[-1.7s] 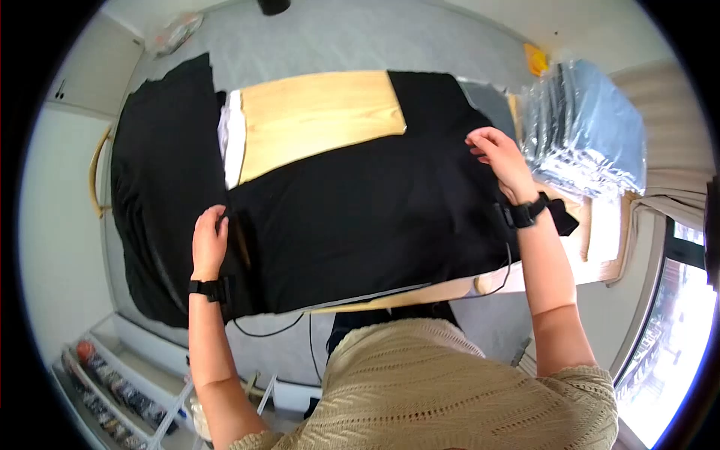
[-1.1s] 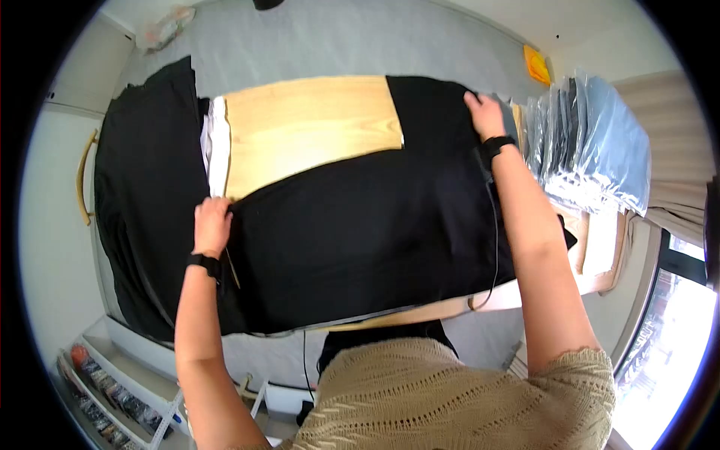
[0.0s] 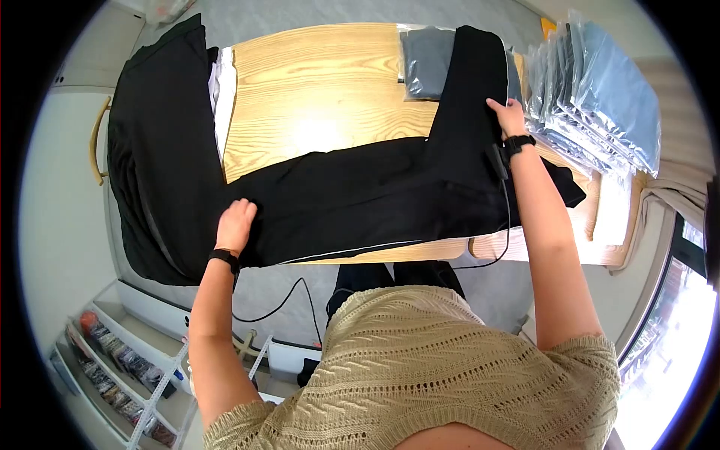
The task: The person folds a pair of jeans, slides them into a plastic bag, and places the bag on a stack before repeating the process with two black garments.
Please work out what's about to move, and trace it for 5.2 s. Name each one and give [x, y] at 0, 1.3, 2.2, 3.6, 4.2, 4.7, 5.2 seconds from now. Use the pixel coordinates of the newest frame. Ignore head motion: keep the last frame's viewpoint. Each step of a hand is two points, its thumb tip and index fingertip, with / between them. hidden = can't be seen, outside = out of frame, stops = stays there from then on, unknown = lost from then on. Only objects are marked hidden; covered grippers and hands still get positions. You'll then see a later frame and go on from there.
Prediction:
black garment with white stripes: [377, 197] [421, 190] [425, 196] [369, 200] [381, 198] [418, 191] [454, 189]
left hand: [247, 214]/[251, 209] [342, 234]/[347, 225] [332, 322]/[331, 308] [224, 189]/[221, 190] [285, 196]/[277, 173] [304, 205]/[285, 169] [303, 205]/[286, 169]
right hand: [487, 98]/[495, 98] [515, 141]/[519, 137] [520, 143]/[516, 140] [521, 143]/[520, 137] [482, 151]/[481, 136] [507, 155]/[516, 140] [590, 193]/[586, 194]

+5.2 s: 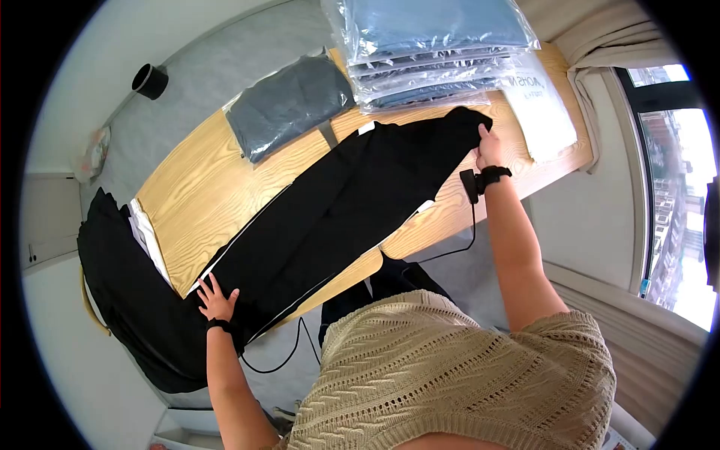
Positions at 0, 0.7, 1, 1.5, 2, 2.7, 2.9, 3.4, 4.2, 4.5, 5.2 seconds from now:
black garment with white stripes: [332, 214] [307, 235] [306, 234] [329, 233] [333, 229] [316, 245] [295, 258] [297, 254] [334, 233] [359, 211] [365, 208]
right hand: [481, 120]/[477, 124] [405, 185]/[420, 174] [412, 187]/[424, 190] [415, 177]/[398, 160] [396, 188]/[386, 181] [359, 221]/[355, 195] [347, 223]/[345, 192] [271, 270]/[261, 247] [293, 257]/[287, 237] [348, 213]/[339, 218] [321, 224]/[338, 224]

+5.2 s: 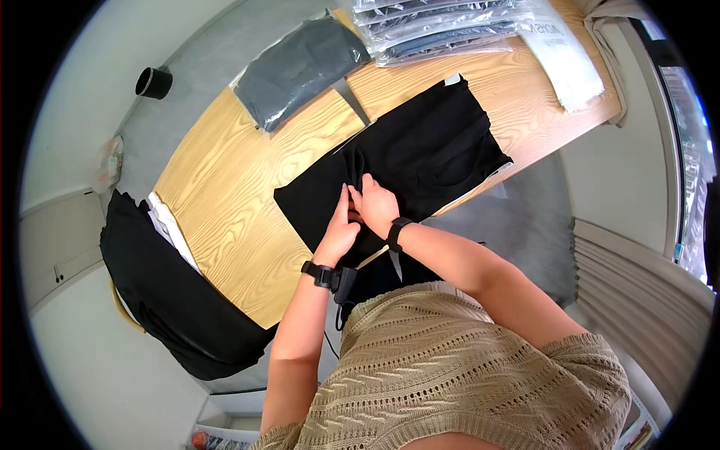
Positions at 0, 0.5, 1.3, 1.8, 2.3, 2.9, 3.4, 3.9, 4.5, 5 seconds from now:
black garment with white stripes: [394, 163] [391, 160] [376, 187] [393, 182] [440, 153] [433, 157] [440, 159] [442, 168] [446, 163] [436, 165]
left hand: [357, 224]/[346, 180] [304, 218]/[283, 206] [312, 247]/[311, 228] [350, 217]/[347, 199] [445, 161]/[441, 135] [432, 177]/[440, 148] [432, 180]/[443, 150] unknown
right hand: [348, 185]/[366, 183] [361, 174]/[377, 170] [365, 222]/[355, 197] [374, 214]/[364, 191] [436, 159]/[416, 152] [425, 191]/[414, 188] [488, 163]/[483, 167] [488, 191]/[487, 184] [466, 181]/[476, 159] [537, 146]/[544, 132]

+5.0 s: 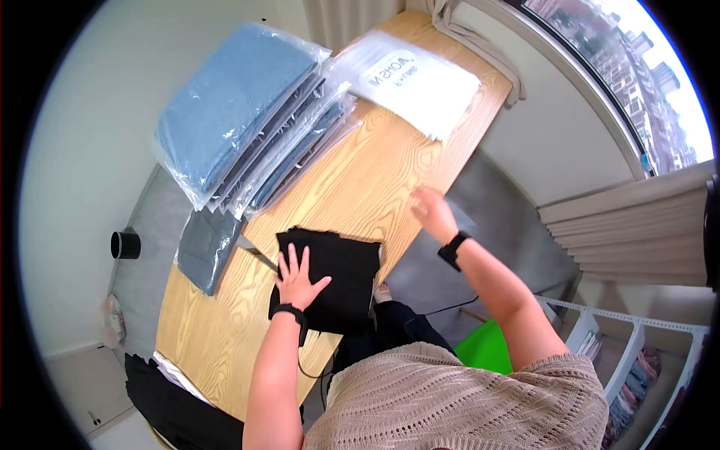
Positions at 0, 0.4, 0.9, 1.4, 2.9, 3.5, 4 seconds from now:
black garment with white stripes: [328, 279] [325, 277] [322, 275] [318, 283] [308, 292] [312, 286] [305, 295]
clear plastic bag with logo: [414, 81] [414, 81] [408, 79] [383, 243] [238, 366] [244, 364] [244, 364]
left hand: [328, 279]/[305, 246] [324, 277]/[297, 248] [323, 276]/[296, 248] [315, 261]/[296, 247] [259, 393]/[243, 385] [342, 325]/[346, 307] [320, 346]/[316, 328]
right hand: [412, 207]/[413, 189] [415, 133]/[421, 124] [418, 116]/[421, 117] [354, 292]/[354, 292] [344, 272]/[343, 256] [352, 260]/[349, 239] [345, 293]/[327, 295]

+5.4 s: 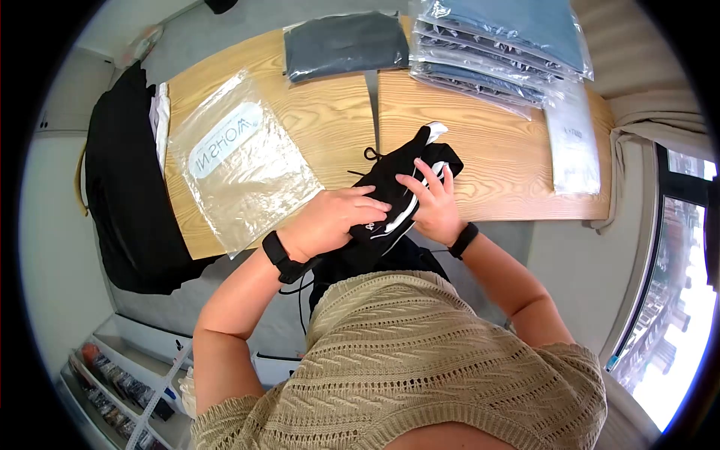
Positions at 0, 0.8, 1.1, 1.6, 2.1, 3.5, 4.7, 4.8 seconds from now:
black garment with white stripes: [399, 197] [401, 221] [340, 247] [253, 251] [279, 250] [211, 202] [195, 200] [196, 202]
clear plastic bag with logo: [242, 163] [235, 166] [234, 167] [221, 162] [228, 170] [192, 186] [185, 193] [184, 193]
left hand: [345, 227]/[381, 215] [247, 244]/[243, 234] [237, 242]/[241, 234] [226, 236]/[215, 208] [241, 251]/[244, 226] [231, 253]/[230, 233] [226, 261]/[227, 241] [218, 264]/[215, 244]
right hand: [412, 208]/[406, 204] [398, 237]/[420, 218] [348, 266]/[364, 252] [279, 277]/[278, 252] [277, 259]/[294, 236] [217, 221]/[221, 200] [229, 239]/[209, 229] [245, 216]/[235, 214]

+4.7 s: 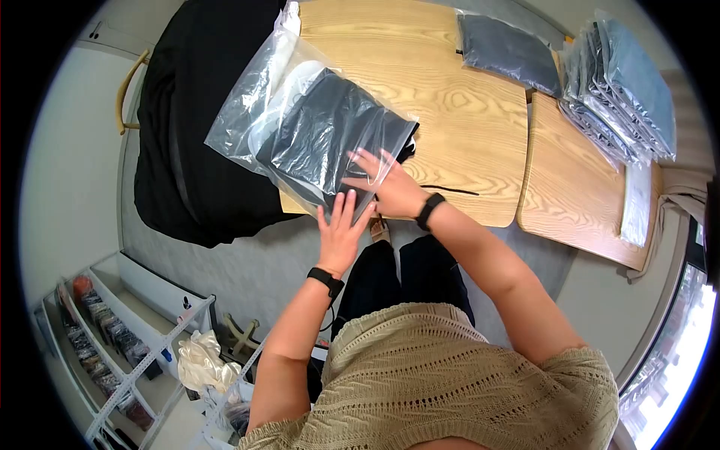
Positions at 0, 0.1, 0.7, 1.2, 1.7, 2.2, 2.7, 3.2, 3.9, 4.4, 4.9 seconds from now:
black garment with white stripes: [335, 137] [335, 140] [329, 152] [394, 196] [451, 117] [436, 120] [440, 122] [436, 120] [422, 116] [420, 133] [434, 144]
clear plastic bag with logo: [313, 126] [312, 125] [309, 133] [399, 231] [513, 130] [446, 152] [455, 155] [446, 148] [438, 144] [434, 154] [436, 163]
left hand: [349, 224]/[368, 200] [335, 225]/[349, 199] [296, 227]/[270, 200] [168, 235]/[177, 164] [205, 76]/outside [405, 238]/[415, 211] [422, 245]/[413, 245] [430, 270]/[424, 268] [444, 264]/[438, 259] [454, 266]/[442, 258] [433, 69]/[419, 61]
right hand: [371, 198]/[348, 178] [404, 177]/[390, 172] [422, 135]/[413, 149] [626, 130]/[598, 149] [672, 120]/[653, 124] [511, 217]/[505, 224] [450, 217]/[450, 199] [428, 173]/[446, 139] [476, 125]/[493, 117] [466, 136]/[468, 134] [453, 152]/[464, 146]

